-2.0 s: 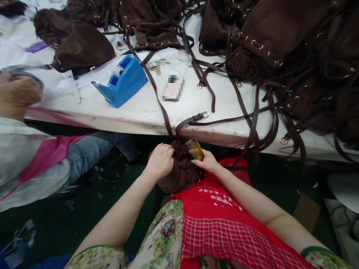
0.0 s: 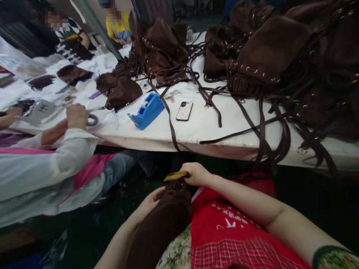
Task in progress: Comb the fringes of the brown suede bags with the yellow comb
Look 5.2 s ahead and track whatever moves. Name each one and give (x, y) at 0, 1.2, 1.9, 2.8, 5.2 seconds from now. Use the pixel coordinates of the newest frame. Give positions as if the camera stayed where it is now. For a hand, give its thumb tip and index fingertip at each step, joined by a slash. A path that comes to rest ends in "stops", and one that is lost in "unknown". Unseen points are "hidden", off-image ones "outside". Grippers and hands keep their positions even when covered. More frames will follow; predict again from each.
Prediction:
yellow comb: (176, 176) (201, 166) (206, 163) (215, 163) (223, 185)
brown suede fringed bag: (165, 218) (183, 202) (184, 198) (195, 206) (190, 212)
left hand: (168, 196)/(173, 189) (195, 176)/(200, 170) (193, 160)/(197, 163) (218, 188)/(223, 193) (222, 195)/(215, 200)
right hand: (184, 180)/(182, 180) (195, 175)/(195, 175) (198, 175)/(198, 169) (207, 176)/(207, 175) (230, 192)/(229, 198)

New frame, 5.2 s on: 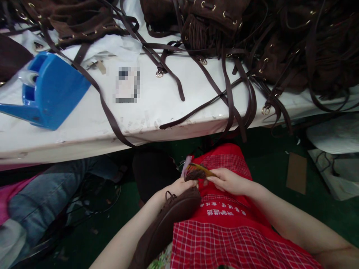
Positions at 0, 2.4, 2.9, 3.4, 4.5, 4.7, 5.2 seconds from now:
yellow comb: (199, 171) (186, 163) (186, 167) (201, 151) (200, 147) (186, 164) (189, 162)
brown suede fringed bag: (167, 220) hidden hidden (171, 207) (171, 207) (168, 207) (172, 207)
right hand: (208, 178)/(208, 183) (196, 163)/(204, 169) (198, 171)/(199, 172) (207, 153)/(209, 158) (207, 152)/(208, 157) (201, 167)/(201, 170) unknown

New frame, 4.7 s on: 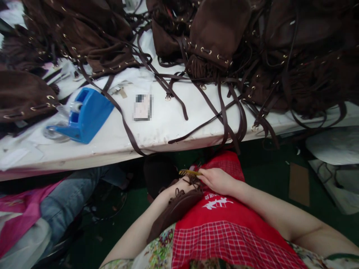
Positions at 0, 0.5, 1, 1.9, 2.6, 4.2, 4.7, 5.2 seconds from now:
yellow comb: (190, 173) (193, 172) (195, 170) (200, 160) hidden hidden (190, 167) (190, 166)
brown suede fringed bag: (176, 209) (179, 210) (182, 211) (179, 209) (170, 217) hidden (178, 218) (193, 211)

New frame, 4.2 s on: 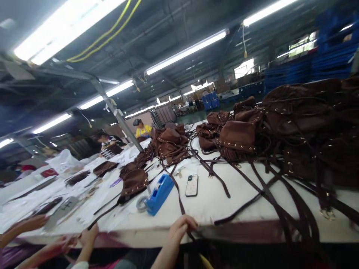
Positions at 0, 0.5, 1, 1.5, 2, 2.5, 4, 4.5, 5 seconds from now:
yellow comb: hidden (240, 252) (242, 256) (287, 241) (249, 241) (262, 235) outside (275, 249) outside
left hand: (192, 226)/(205, 231) outside outside outside (249, 241)/(247, 245) (216, 223)/(239, 241) outside outside outside

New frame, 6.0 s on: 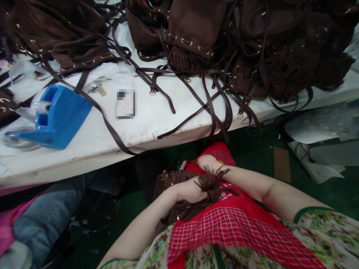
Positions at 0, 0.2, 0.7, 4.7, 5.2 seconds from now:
yellow comb: (194, 157) (198, 149) (189, 171) (208, 143) (217, 137)
left hand: (211, 191)/(215, 193) (195, 182)/(198, 182) (198, 181)/(202, 180) unknown

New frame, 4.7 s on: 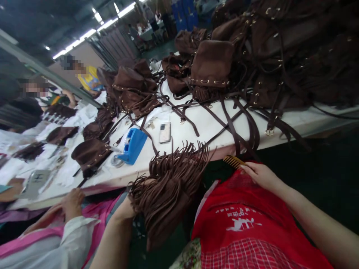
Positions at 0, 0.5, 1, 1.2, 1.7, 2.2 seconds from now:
yellow comb: (234, 162) (233, 157) (215, 170) (229, 169) (253, 167) (238, 165)
brown suede fringed bag: hidden hidden (190, 204) (204, 205) (217, 212) (231, 207)
right hand: (244, 169)/(242, 173) (239, 168)/(240, 176) (226, 177)/(225, 179) (237, 175)/(236, 177) (268, 179)/(259, 166) (250, 173)/(243, 164)

